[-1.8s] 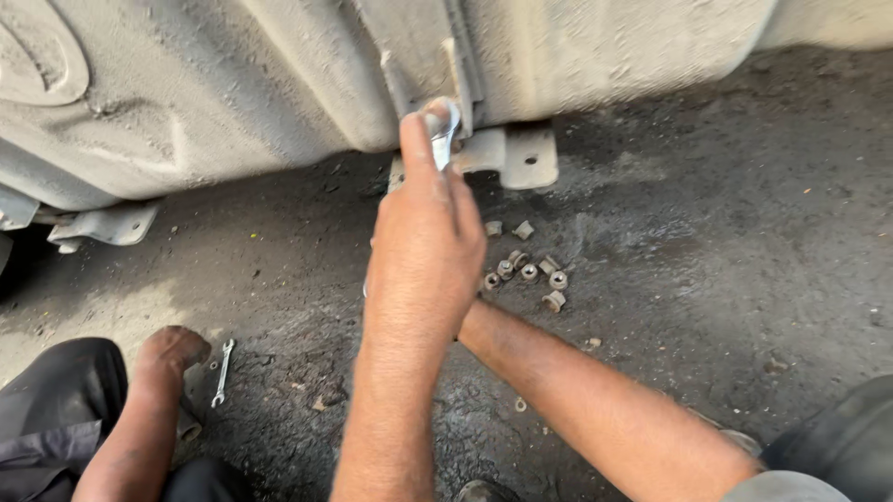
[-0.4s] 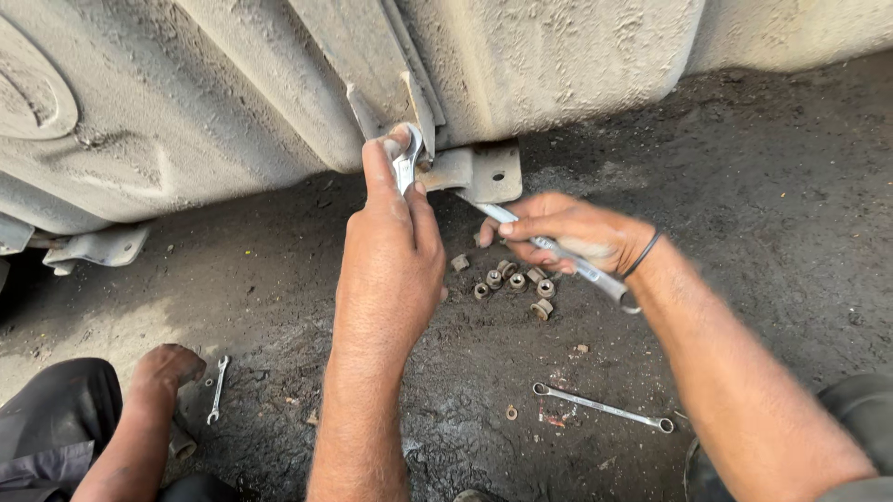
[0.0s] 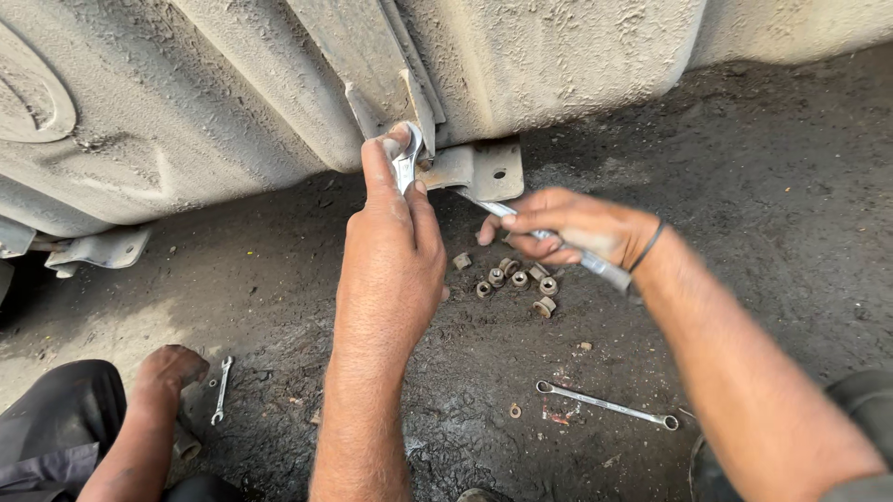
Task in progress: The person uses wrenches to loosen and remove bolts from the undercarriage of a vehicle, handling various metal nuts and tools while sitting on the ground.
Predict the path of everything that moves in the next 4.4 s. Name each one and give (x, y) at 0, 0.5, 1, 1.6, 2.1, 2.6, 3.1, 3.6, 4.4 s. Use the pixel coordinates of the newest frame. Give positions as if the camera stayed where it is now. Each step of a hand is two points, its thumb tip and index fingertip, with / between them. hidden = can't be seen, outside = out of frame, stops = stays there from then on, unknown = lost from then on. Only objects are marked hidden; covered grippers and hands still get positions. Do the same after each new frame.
long ring wrench: (548, 238) (549, 244) (416, 379) (420, 354) (532, 279) (528, 283) (524, 287) (521, 290) (466, 296)
right hand: (504, 224)/(486, 244) (504, 226)/(493, 253) (409, 289)/(396, 282) (415, 282)/(405, 268) (504, 254)/(476, 263) (375, 294)/(376, 300) (393, 284)/(385, 290) (486, 276)/(461, 296) (442, 282)/(439, 291)

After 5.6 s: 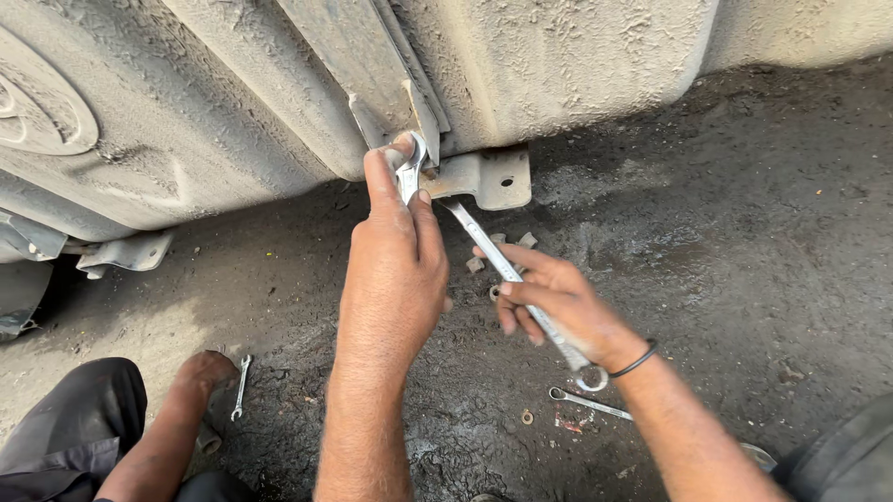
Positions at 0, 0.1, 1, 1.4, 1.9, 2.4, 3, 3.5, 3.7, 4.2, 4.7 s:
long ring wrench: (516, 284) (523, 278) (457, 243) (589, 402) (608, 338) stops
left hand: (422, 194)/(388, 138) (424, 198)/(389, 143) (429, 192)/(383, 129) (412, 197)/(411, 194) (417, 193)/(376, 133) (428, 191)/(410, 136) (428, 194)/(403, 130) (426, 189)/(406, 136) stops
right hand: (504, 284)/(479, 253) (511, 279)/(480, 247) (415, 281)/(399, 293) (575, 403)/(588, 416) (492, 270)/(479, 284) (463, 184)/(434, 182) (452, 193)/(431, 186) (447, 196)/(432, 187) (459, 194)/(435, 185) stops

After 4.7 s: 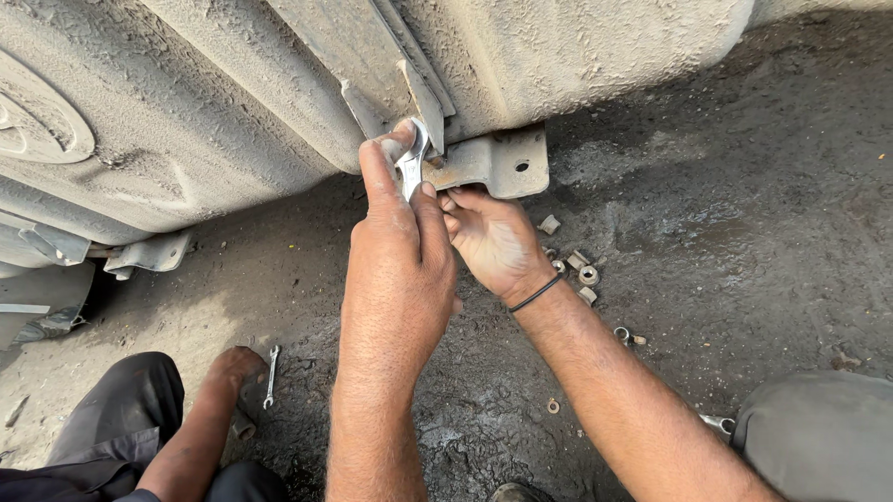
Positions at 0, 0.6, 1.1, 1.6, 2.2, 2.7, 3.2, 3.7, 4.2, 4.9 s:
large open-end wrench: (410, 179) (412, 178) (407, 180) (407, 182) (408, 190) (462, 151) (489, 132) (505, 120) (407, 186) (408, 183)
left hand: (423, 190)/(398, 132) (424, 181)/(402, 122) (418, 195)/(395, 135) (423, 188)/(393, 125) (421, 203)/(386, 147) (282, 355)/(269, 353) (263, 357)/(247, 355) (287, 336)/(288, 323) (421, 183)/(397, 127) (421, 185)/(396, 127)
right hand: (460, 186)/(444, 173) (466, 180)/(445, 178) (465, 184)/(445, 175) (478, 178)/(451, 173) (479, 211)/(455, 214) (558, 377)/(559, 375) (551, 394)/(567, 394) (503, 336)/(502, 336) (471, 188)/(446, 182) (469, 185)/(458, 174)

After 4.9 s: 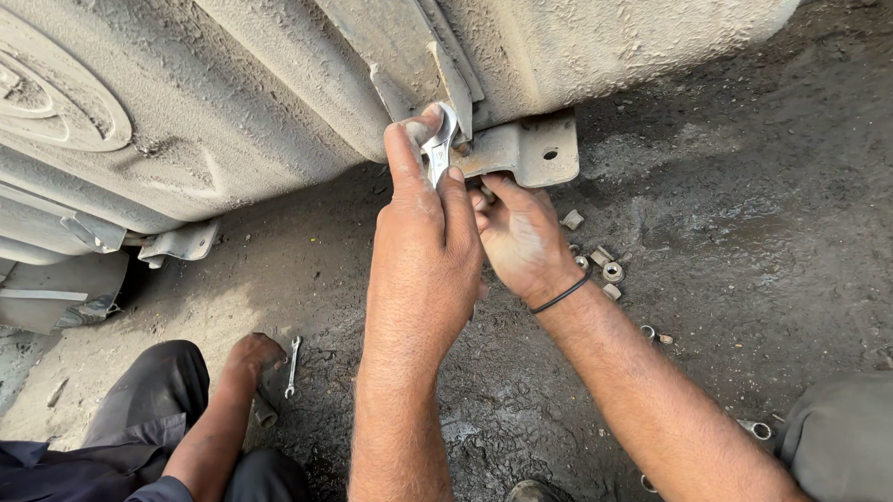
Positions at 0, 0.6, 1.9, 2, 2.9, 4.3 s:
large open-end wrench: (437, 167) (442, 169) (441, 167) (445, 166) (376, 234) (471, 247)
left hand: (449, 169)/(426, 113) (456, 173)/(431, 119) (451, 168)/(431, 122) (453, 167)/(431, 121) (370, 195)/(369, 198) (433, 186)/(475, 169)
right hand: (491, 175)/(481, 164) (498, 168)/(481, 160) (488, 179)/(485, 172) (493, 180)/(486, 175) (491, 183)/(493, 184) (526, 195)/(498, 195)

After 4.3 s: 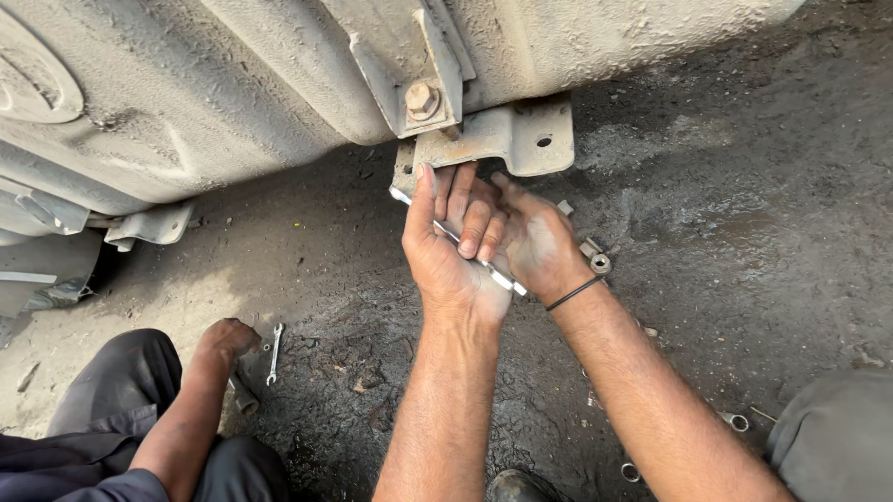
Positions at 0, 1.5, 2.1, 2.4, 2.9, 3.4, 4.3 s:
large open-end wrench: (458, 240) (457, 247) (457, 247) (445, 254) (461, 282) (475, 334) (449, 247)
left hand: (418, 173)/(464, 155) (416, 174)/(465, 170) (418, 175)/(460, 188) (407, 175)/(446, 192) (421, 198)/(459, 217) (469, 251)/(485, 272) (462, 212)/(476, 236)
right hand: (518, 185)/(488, 184) (481, 159)/(455, 177) (488, 153)/(459, 158) (484, 144)/(452, 158) (496, 109)/(477, 134) (493, 125)/(479, 120) (499, 142)/(481, 139)

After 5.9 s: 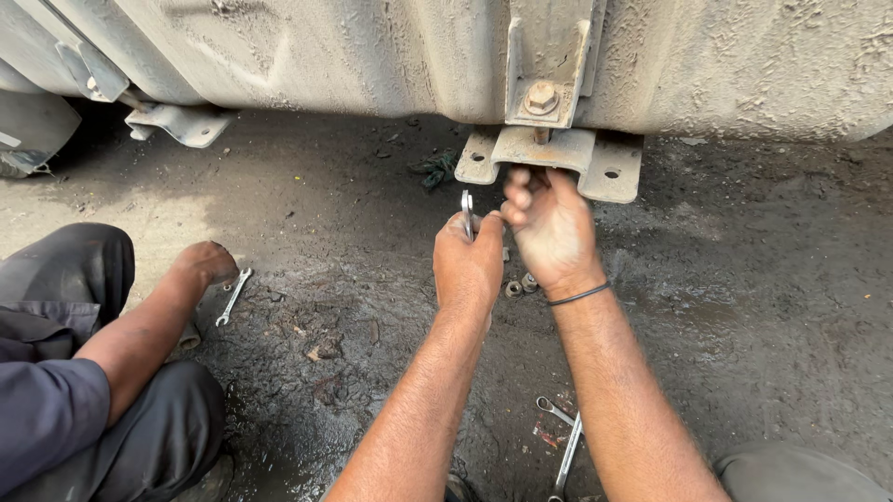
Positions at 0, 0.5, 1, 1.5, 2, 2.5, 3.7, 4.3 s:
large open-end wrench: (470, 234) (468, 237) (469, 234) (482, 243) (482, 233) (482, 233) (544, 279) (554, 290)
long ring wrench: (573, 439) (573, 439) (573, 439) (573, 439) (573, 439) (573, 439) (573, 439) (568, 413)
left hand: (493, 218)/(491, 239) (491, 220)/(489, 241) (492, 222)/(490, 242) (503, 229)/(496, 252) (503, 224)/(501, 243) (505, 223)/(502, 243) (532, 289)/(528, 274) (558, 295)/(550, 293)
right hand: (556, 164)/(539, 161) (555, 163)/(532, 165) (549, 157)/(530, 162) (555, 171)/(533, 179) (562, 158)/(532, 165) (566, 156)/(540, 163) (559, 415)/(581, 418) (564, 420)/(579, 409)

